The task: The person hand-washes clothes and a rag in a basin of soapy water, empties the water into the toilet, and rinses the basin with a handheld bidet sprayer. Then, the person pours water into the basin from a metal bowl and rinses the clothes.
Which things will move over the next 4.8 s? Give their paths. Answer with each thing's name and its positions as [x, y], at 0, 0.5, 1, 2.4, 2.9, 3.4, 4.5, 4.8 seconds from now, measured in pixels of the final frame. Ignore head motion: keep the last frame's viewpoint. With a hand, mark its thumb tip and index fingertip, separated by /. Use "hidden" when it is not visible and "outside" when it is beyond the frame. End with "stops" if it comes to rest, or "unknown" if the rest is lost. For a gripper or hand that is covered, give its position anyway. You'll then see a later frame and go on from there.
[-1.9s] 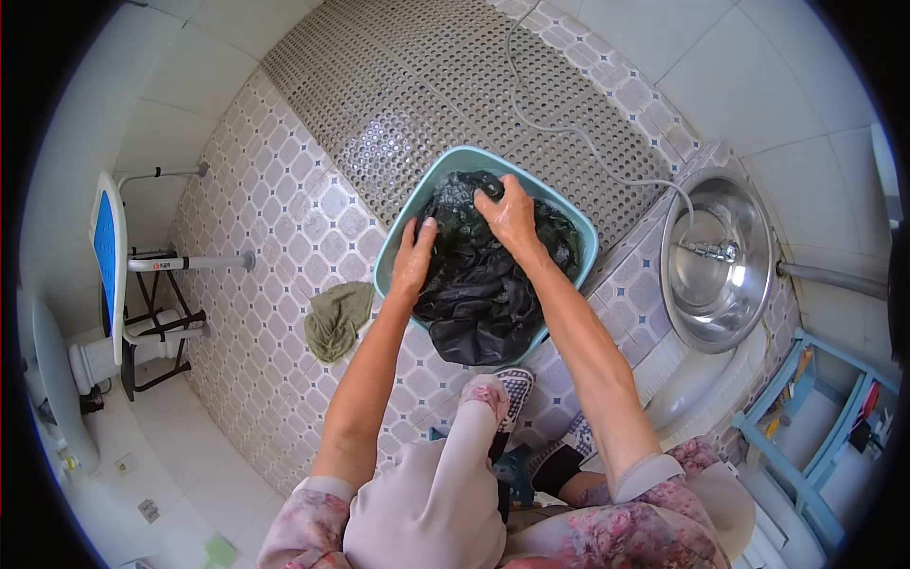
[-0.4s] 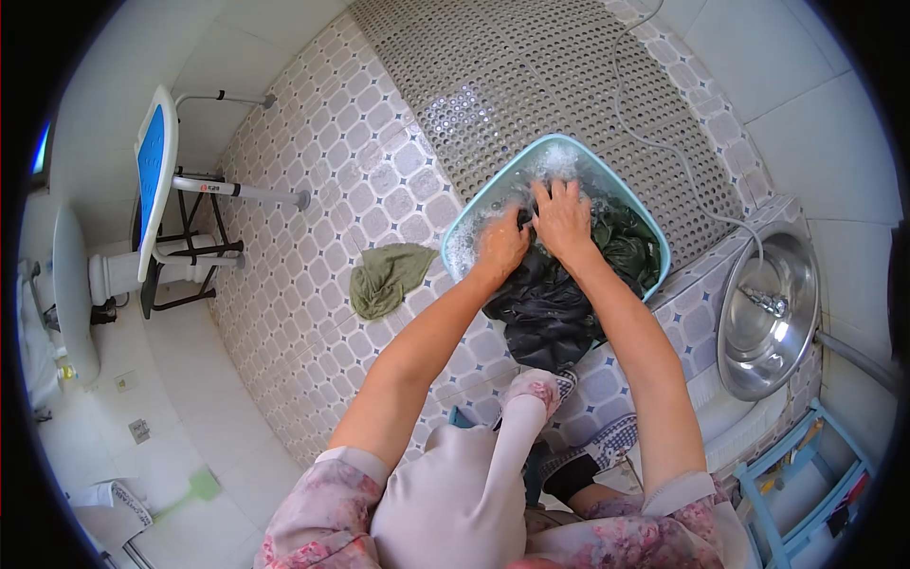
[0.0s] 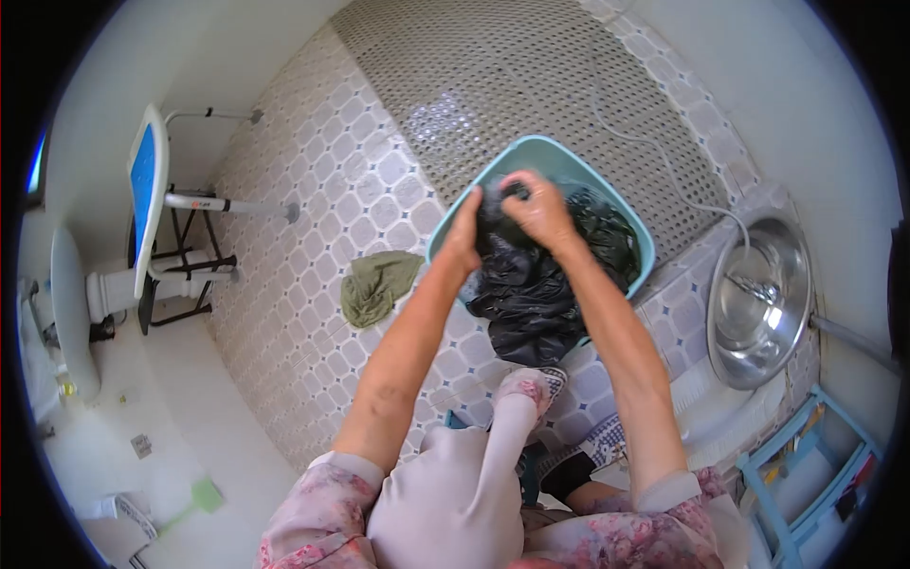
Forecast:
dark black and green wet clothes: [547, 273] [554, 266] [551, 266] [544, 262] [543, 248] [539, 250] [554, 252] [556, 254]
left hand: [480, 187]/[509, 204] [469, 207]/[493, 203] [478, 223]/[503, 224] [499, 278]/[506, 265] [507, 278]/[512, 262] [527, 269]/[508, 240] [528, 249]/[514, 209] [548, 226]/[540, 212]
right hand: [509, 199]/[504, 184] [465, 190]/[475, 196] [497, 184]/[504, 191] [602, 246]/[594, 225] [542, 283]/[546, 238] [543, 276]/[550, 235] [613, 225]/[618, 211] [635, 204]/[635, 188]

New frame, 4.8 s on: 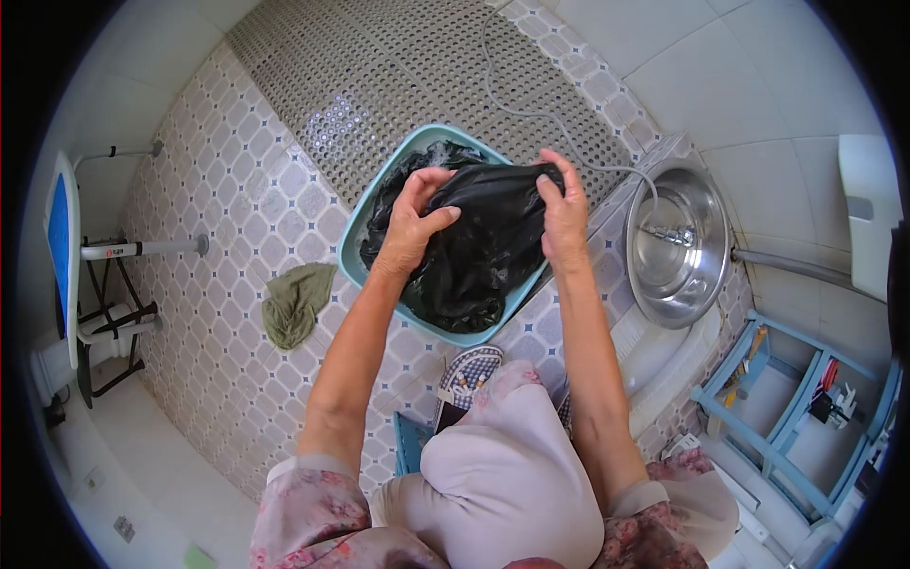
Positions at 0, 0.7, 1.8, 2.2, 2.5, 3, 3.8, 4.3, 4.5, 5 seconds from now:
dark black and green wet clothes: [466, 235] [452, 228] [443, 255] [448, 257] [478, 233] [479, 235] [442, 248] [442, 249] [446, 253] [450, 207]
left hand: [454, 209]/[445, 197] [439, 188]/[442, 207] [461, 197]/[454, 157] [448, 181]/[428, 177] [464, 164]/[465, 157] [477, 232]/[478, 217] [424, 248]/[448, 206] [431, 204]/[429, 191] [438, 206]/[435, 183] [434, 228]/[447, 217]
right hand: [537, 174]/[536, 159] [432, 235]/[437, 220] [477, 221]/[486, 194] [494, 208]/[504, 201] [519, 189]/[519, 185] [515, 231]/[525, 203] [446, 238]/[467, 199] [460, 207]/[476, 198] [475, 189]/[487, 194] [503, 216]/[513, 220]

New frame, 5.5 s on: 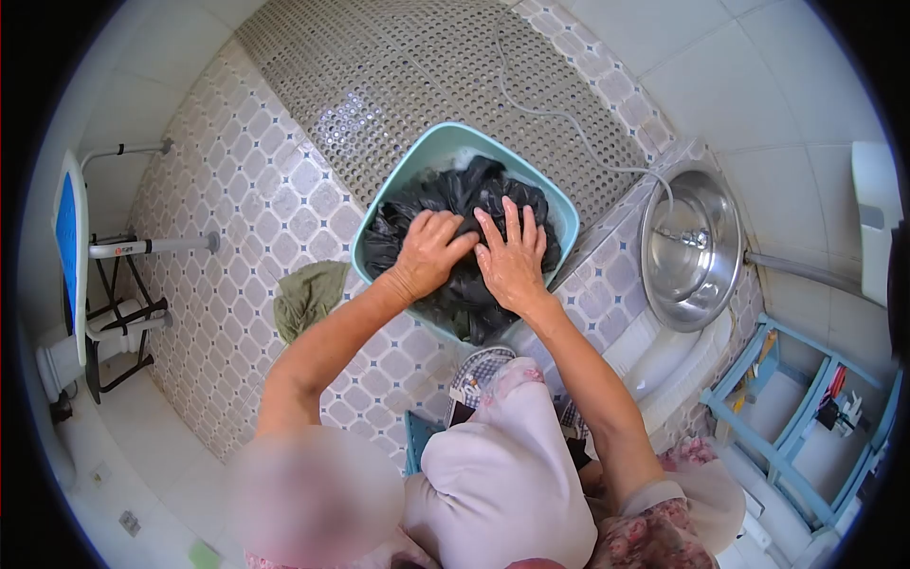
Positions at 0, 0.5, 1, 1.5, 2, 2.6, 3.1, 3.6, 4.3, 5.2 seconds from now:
dark black and green wet clothes: [462, 239] [451, 240] [461, 250] [463, 251] [465, 234] [439, 233] [464, 233] [467, 236] [474, 226] [466, 240]
left hand: [461, 249]/[472, 235] [448, 218]/[473, 200] [448, 206]/[463, 187] [452, 206]/[458, 185] [437, 219]/[444, 190] [337, 217]/[337, 189] [454, 193]/[473, 199] [447, 203]/[459, 206] [470, 236]/[425, 206] [362, 191]/[372, 180]
right hand: [481, 250]/[482, 212] [482, 231]/[484, 195] [494, 227]/[485, 197] [493, 221]/[483, 197] [508, 207]/[501, 195] [487, 210]/[487, 185] [447, 176]/[460, 186] [489, 174]/[495, 189] [516, 164]/[509, 156] [494, 237]/[498, 214]

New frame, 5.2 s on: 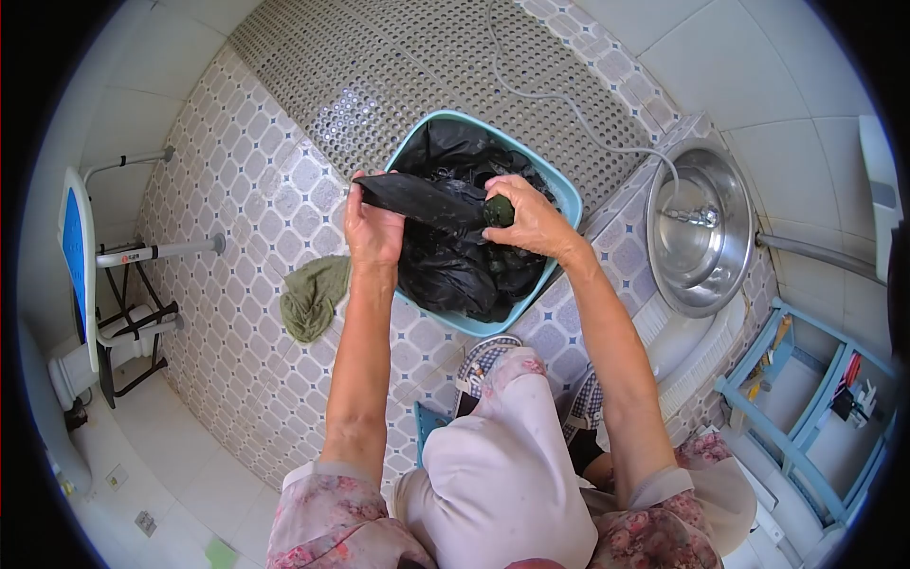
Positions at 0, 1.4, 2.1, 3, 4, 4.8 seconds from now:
dark black and green wet clothes: [462, 228] [462, 227] [456, 210] [460, 202] [450, 194] [449, 189]
turquoise plastic basin: [469, 223] [469, 223] [469, 223] [469, 223] [460, 217] [456, 207]
left hand: [355, 184]/[364, 172] [446, 196]/[455, 218] [453, 289]/[434, 227] [435, 263]/[437, 238] [370, 229]/[361, 230] [442, 224]/[373, 201]
right hand: [491, 224]/[494, 199] [470, 161]/[488, 167] [481, 279]/[474, 231] [476, 256]/[480, 236] [449, 260]/[464, 213] [465, 265]/[463, 205]

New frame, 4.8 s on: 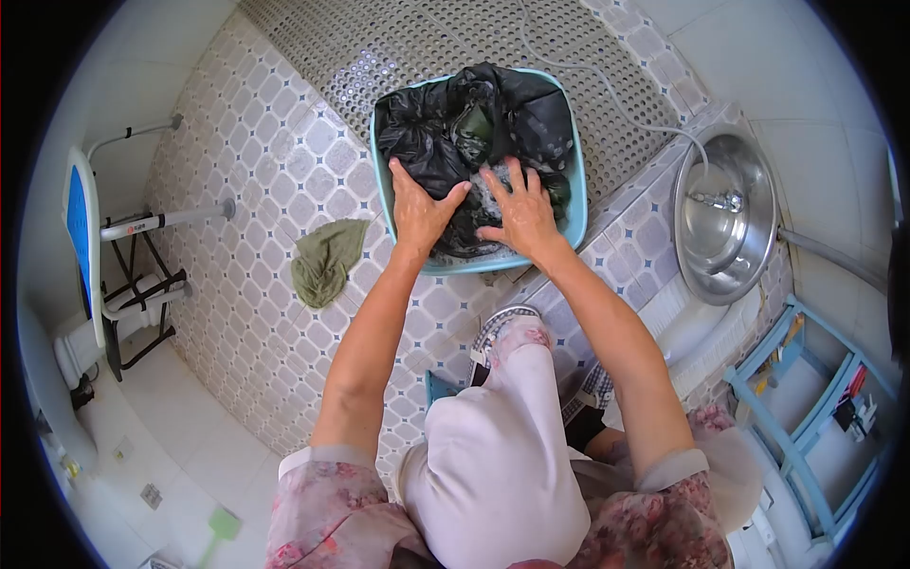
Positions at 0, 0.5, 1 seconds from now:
left hand: [464, 189]/[391, 164] [447, 159]/[437, 141] [448, 188]/[463, 157]
right hand: [487, 233]/[488, 170] [483, 197]/[499, 197] [525, 172]/[524, 173]

